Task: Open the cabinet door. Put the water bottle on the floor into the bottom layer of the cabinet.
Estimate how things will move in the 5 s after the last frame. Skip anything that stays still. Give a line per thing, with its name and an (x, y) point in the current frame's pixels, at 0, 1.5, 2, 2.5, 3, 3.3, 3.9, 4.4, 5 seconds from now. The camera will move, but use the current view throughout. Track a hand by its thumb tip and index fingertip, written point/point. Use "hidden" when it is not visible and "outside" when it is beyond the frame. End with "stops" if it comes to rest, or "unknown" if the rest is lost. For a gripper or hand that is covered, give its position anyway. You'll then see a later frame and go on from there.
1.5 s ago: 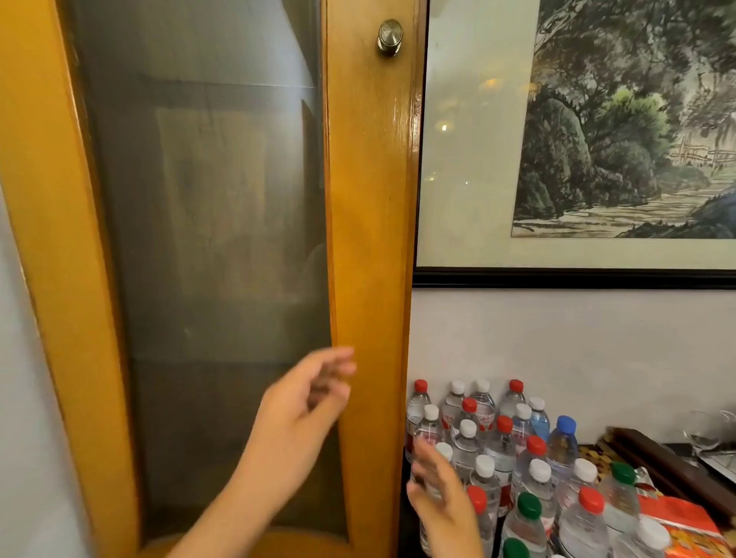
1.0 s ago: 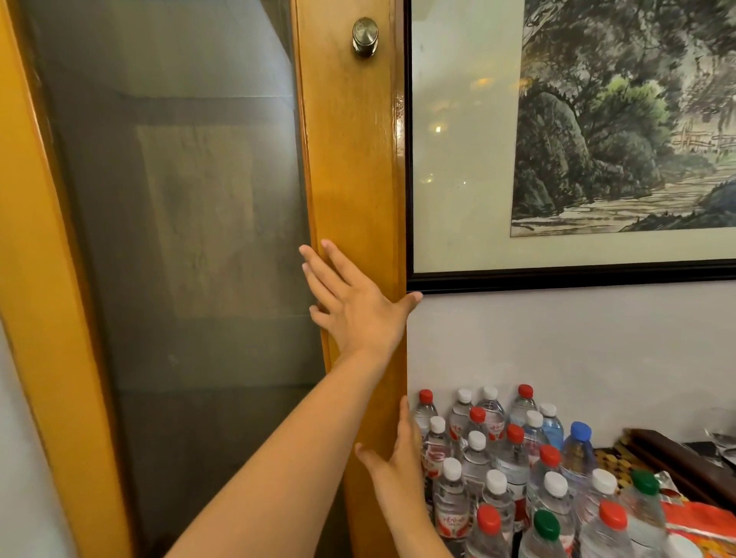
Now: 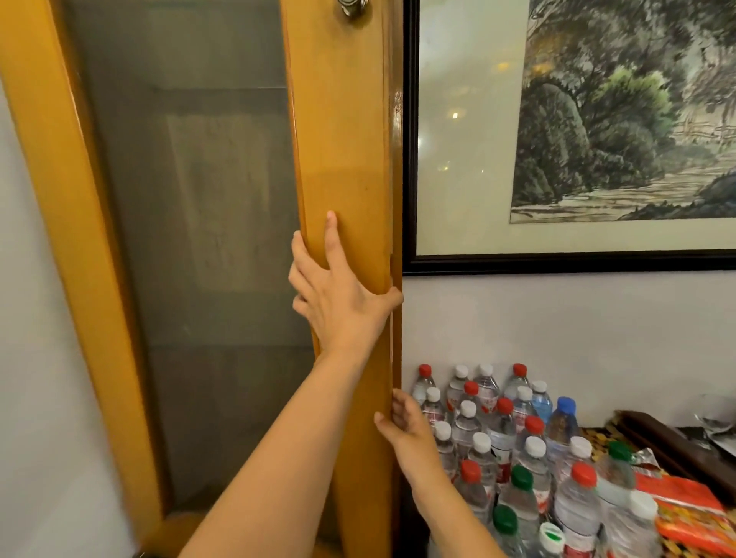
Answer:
wooden cabinet door with glass panel: (207, 230) outside outside outside outside stops
left hand: (401, 283)/(329, 210) outside outside unknown
right hand: (370, 412)/(380, 386) outside outside outside outside outside outside outside outside

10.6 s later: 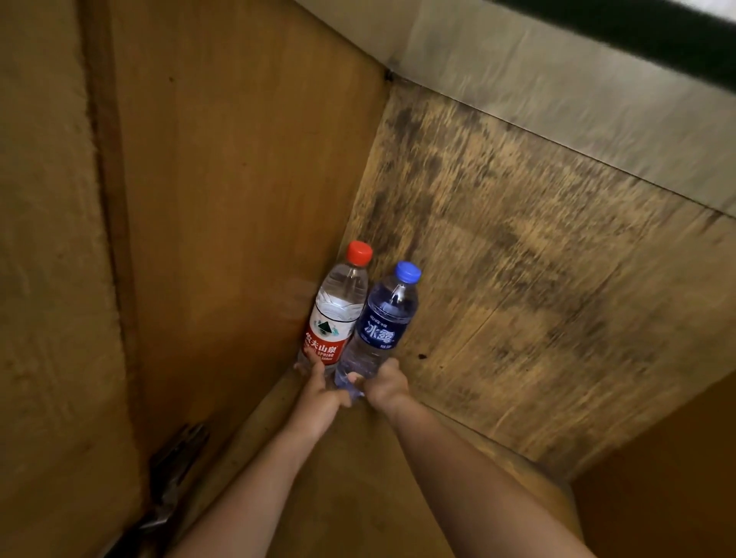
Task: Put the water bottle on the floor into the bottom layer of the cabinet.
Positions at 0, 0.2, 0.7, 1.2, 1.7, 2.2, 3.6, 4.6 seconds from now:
left hand: (348, 401)/(311, 345) (341, 432)/(318, 382) outside unknown
right hand: (358, 374)/(376, 364) (355, 426)/(378, 407) outside unknown

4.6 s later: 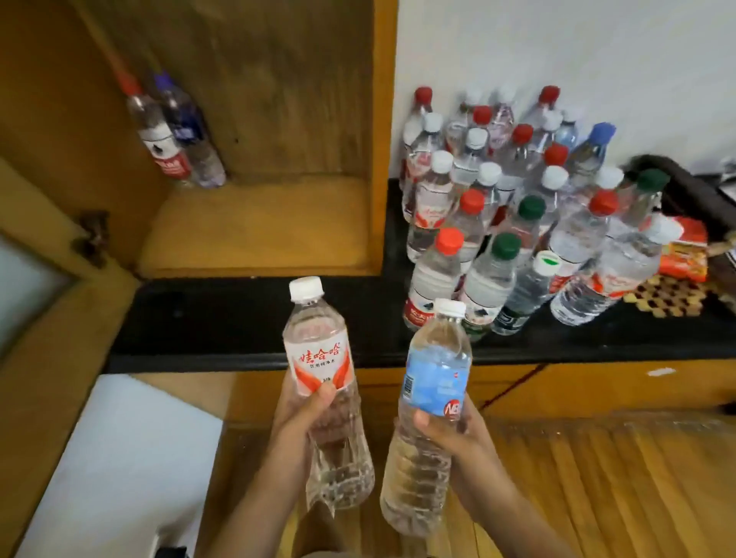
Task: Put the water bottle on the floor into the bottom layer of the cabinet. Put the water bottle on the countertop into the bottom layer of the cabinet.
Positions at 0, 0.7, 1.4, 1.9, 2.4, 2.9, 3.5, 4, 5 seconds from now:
white-capped bottle with red and white label: (325, 391) (204, 179) (222, 192) (231, 159) (221, 130) (220, 127) stops
white-capped bottle with light blue label: (428, 414) (268, 174) (270, 196) (265, 163) (252, 137) (249, 135) stops
left hand: (345, 399)/(325, 364) (228, 201)/(203, 171) (245, 231)/(220, 205) (237, 194)/(227, 180) (229, 170)/(220, 162) (248, 179)/(228, 162) (241, 192)/(222, 161) (251, 201)/(224, 174) (370, 285)/(376, 255)
right hand: (410, 423)/(415, 383) (250, 200)/(276, 163) (259, 236)/(288, 201) (261, 203)/(276, 177) (251, 177)/(268, 157) (250, 174)/(268, 157) (254, 173)/(272, 154) (253, 180)/(265, 171) (412, 327)/(405, 309)

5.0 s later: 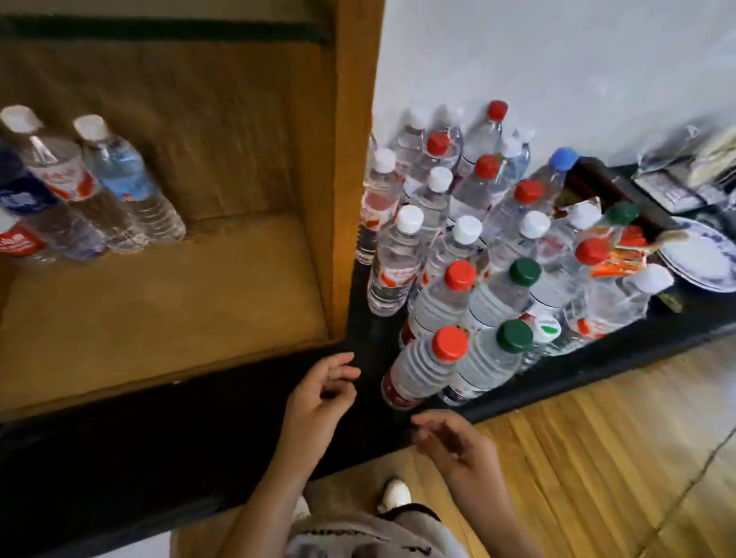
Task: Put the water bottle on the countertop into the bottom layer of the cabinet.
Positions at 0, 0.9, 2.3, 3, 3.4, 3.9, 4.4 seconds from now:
red-capped bottle with red and white label: (421, 368) (429, 369) (170, 285) (203, 240) (197, 193) (183, 189) (178, 178)
green-capped bottle with green and white label: (485, 362) (496, 362) (237, 280) (232, 246) (223, 194) (219, 188) (219, 180)
left hand: (355, 390)/(358, 355) (461, 395)/(422, 348) (210, 316)/(167, 270) (221, 283)/(189, 251) (215, 237)/(180, 207) (220, 246)/(194, 224) (210, 239)/(204, 209)
right hand: (418, 438)/(411, 425) (463, 392)/(496, 340) (242, 317)/(270, 268) (242, 283)/(263, 233) (229, 222)/(252, 186) (222, 214)/(246, 181) (222, 203)/(247, 171)

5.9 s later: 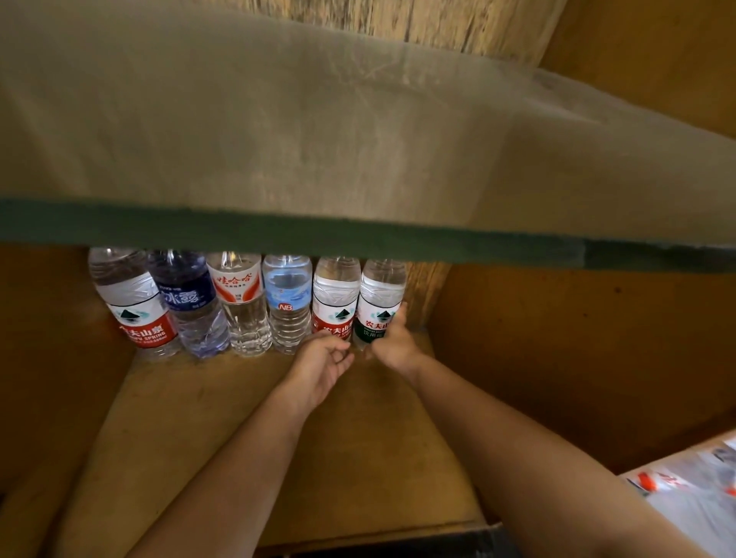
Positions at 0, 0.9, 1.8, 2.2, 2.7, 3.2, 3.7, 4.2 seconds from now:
red-capped bottle with red and white label: (679, 540) (679, 540) (679, 540) (679, 530) (699, 543) outside (174, 514) (134, 387)
small bottle with dark green label and white-green cap: outside outside outside outside outside outside (438, 447) (425, 339)
left hand: (350, 349)/(342, 340) (348, 349)/(346, 334) outside outside/(645, 501) outside/(666, 503) outside (237, 537)/(174, 486) (188, 405)/(123, 366)
right hand: (365, 345)/(401, 299) (359, 362)/(397, 309) outside outside outside outside (415, 498)/(448, 429) (405, 359)/(432, 322)

